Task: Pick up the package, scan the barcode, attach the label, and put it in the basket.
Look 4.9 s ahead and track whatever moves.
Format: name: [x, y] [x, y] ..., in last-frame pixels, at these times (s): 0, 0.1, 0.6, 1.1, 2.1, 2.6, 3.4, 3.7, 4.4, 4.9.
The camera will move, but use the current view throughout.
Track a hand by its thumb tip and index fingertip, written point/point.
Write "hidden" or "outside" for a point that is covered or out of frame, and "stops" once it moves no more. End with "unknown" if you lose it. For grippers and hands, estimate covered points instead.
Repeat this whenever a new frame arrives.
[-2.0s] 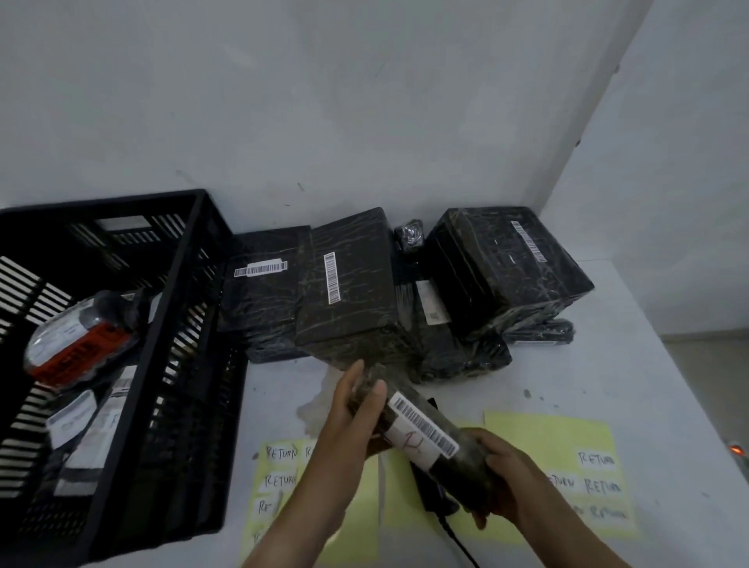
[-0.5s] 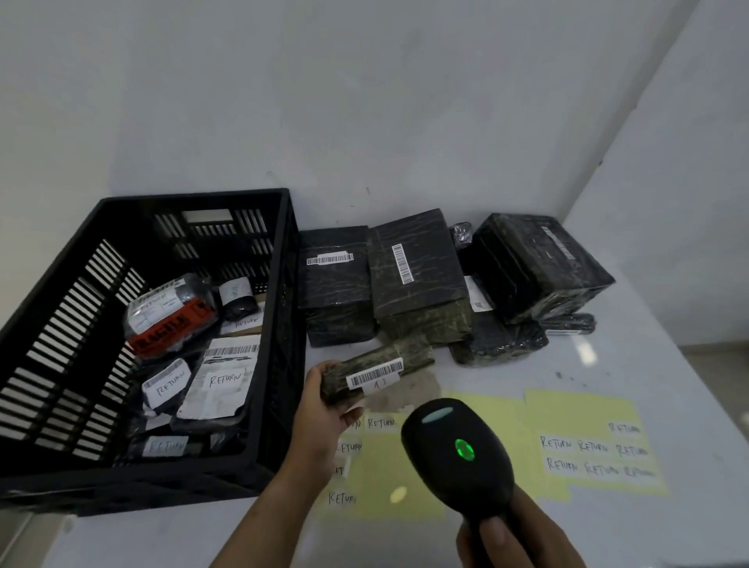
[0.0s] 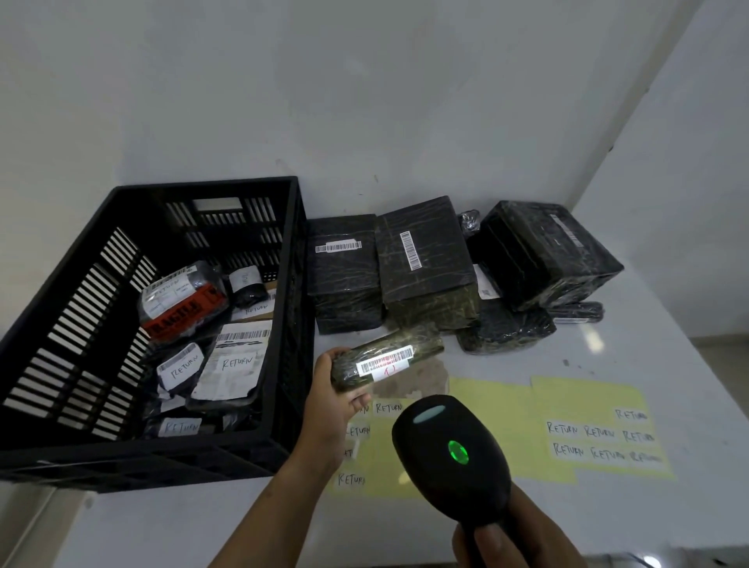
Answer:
cylindrical black wrapped package: hidden hidden hidden hidden hidden hidden [370, 364] [367, 379] [358, 381] [358, 377]
black barcode scanner: hidden hidden hidden hidden hidden hidden [488, 386] [488, 389] [478, 375] [478, 375]

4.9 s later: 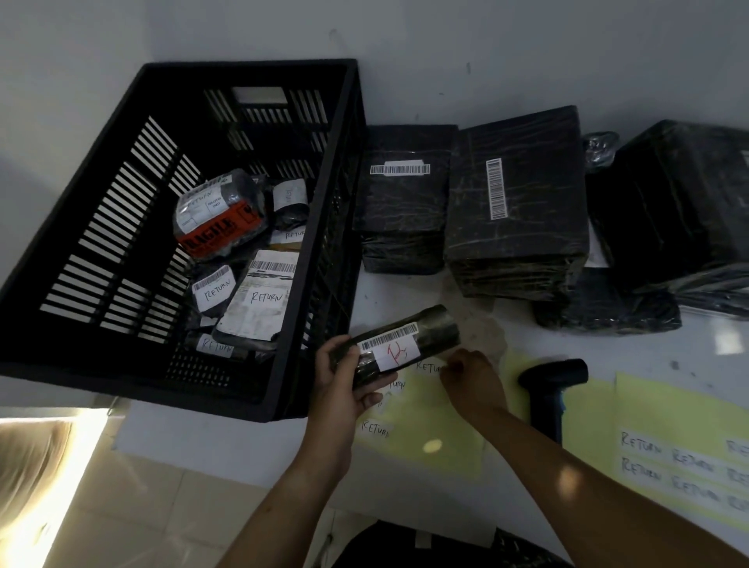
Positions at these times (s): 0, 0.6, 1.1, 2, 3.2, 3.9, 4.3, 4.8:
cylindrical black wrapped package: [394, 347] [394, 344] [399, 352] [455, 359] [483, 375] [541, 394] [582, 408] [488, 354]
white RETURN label: [431, 368] [434, 374] [472, 367] [461, 381] [485, 385] [534, 391] [577, 406] [486, 356]
left hand: [352, 348]/[354, 334] [357, 351]/[353, 333] [352, 350]/[349, 326] [417, 351]/[416, 329] [454, 365]/[433, 332] [521, 402]/[518, 366] [556, 419]/[566, 387] [439, 352]/[442, 337]
right hand: [449, 370]/[450, 371] [449, 377]/[452, 380] [486, 374]/[499, 392] [483, 387]/[503, 404] [517, 368]/[523, 347] [562, 409]/[555, 384] [606, 412]/[604, 400] [562, 373]/[567, 324]

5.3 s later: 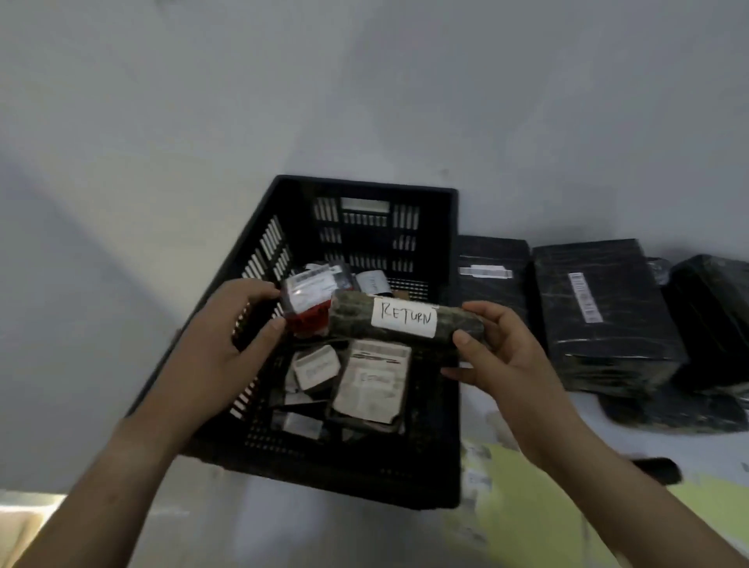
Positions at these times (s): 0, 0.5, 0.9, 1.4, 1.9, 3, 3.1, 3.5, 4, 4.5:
cylindrical black wrapped package: [406, 321] [312, 350] [264, 381] [269, 407] [268, 400] stops
small rectangular black wrapped package: [658, 271] [658, 271] [658, 271] [658, 271] [658, 271] [658, 271] [655, 275] [684, 263] outside [695, 482]
white RETURN label: [405, 316] [308, 352] [261, 388] [273, 412] [269, 407] stops
left hand: [282, 315]/[280, 296] [233, 305]/[239, 282] [227, 300]/[239, 274] [232, 307]/[243, 280] [250, 306]/[258, 283] [610, 389]/[612, 329] [614, 391]/[625, 329] [615, 391]/[640, 332] [705, 370]/[657, 344] [701, 460]/[657, 432]
right hand: [460, 337]/[462, 311] [340, 322]/[329, 304] [273, 346]/[265, 331] [272, 373]/[272, 358] [361, 354]/[350, 323] [679, 305]/[689, 276] [657, 299]/[674, 258] [691, 294]/[697, 250] outside outside

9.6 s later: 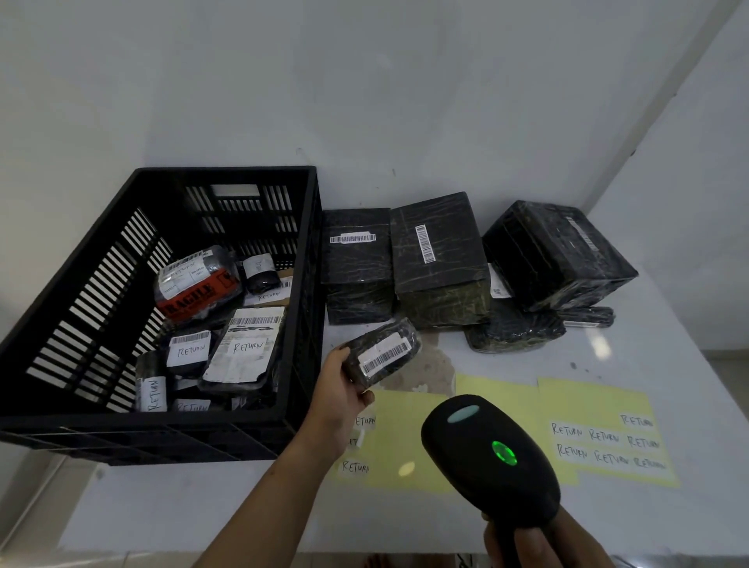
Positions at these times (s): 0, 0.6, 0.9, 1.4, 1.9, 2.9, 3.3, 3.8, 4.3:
small rectangular black wrapped package: hidden hidden [369, 382] [359, 448] [328, 497] [296, 490] [321, 484] [356, 436] [370, 406]
white RETURN label: [356, 439] [356, 439] [356, 439] [356, 439] [356, 439] [358, 436] [370, 424] [394, 407] [381, 419]

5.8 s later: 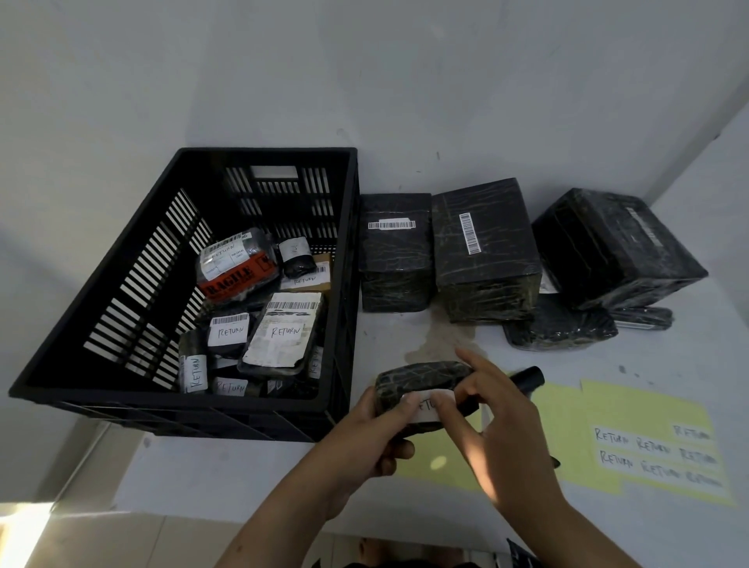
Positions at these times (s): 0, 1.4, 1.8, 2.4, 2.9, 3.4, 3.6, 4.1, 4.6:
small rectangular black wrapped package: [426, 395] [488, 378] [469, 347] [336, 256] [289, 256] [305, 278] [291, 271] [298, 272] [298, 272]
white RETURN label: [431, 405] [495, 382] [473, 351] [335, 257] [289, 252] [310, 277] [295, 270] stops
left hand: [419, 398]/[420, 388] [483, 367]/[469, 351] [439, 331]/[444, 323] [249, 250]/[256, 242] [174, 256]/[174, 243] [176, 252]/[179, 236] [176, 256]/[178, 239] [352, 286]/[363, 263] [398, 326]/[384, 312]
right hand: [437, 401]/[456, 412] [509, 367]/[500, 356] [505, 366]/[503, 309] [353, 273]/[362, 236] [303, 248]/[301, 230] [312, 277]/[311, 257] [299, 261]/[293, 236] [395, 312]/[393, 281] [544, 365]/[541, 335]

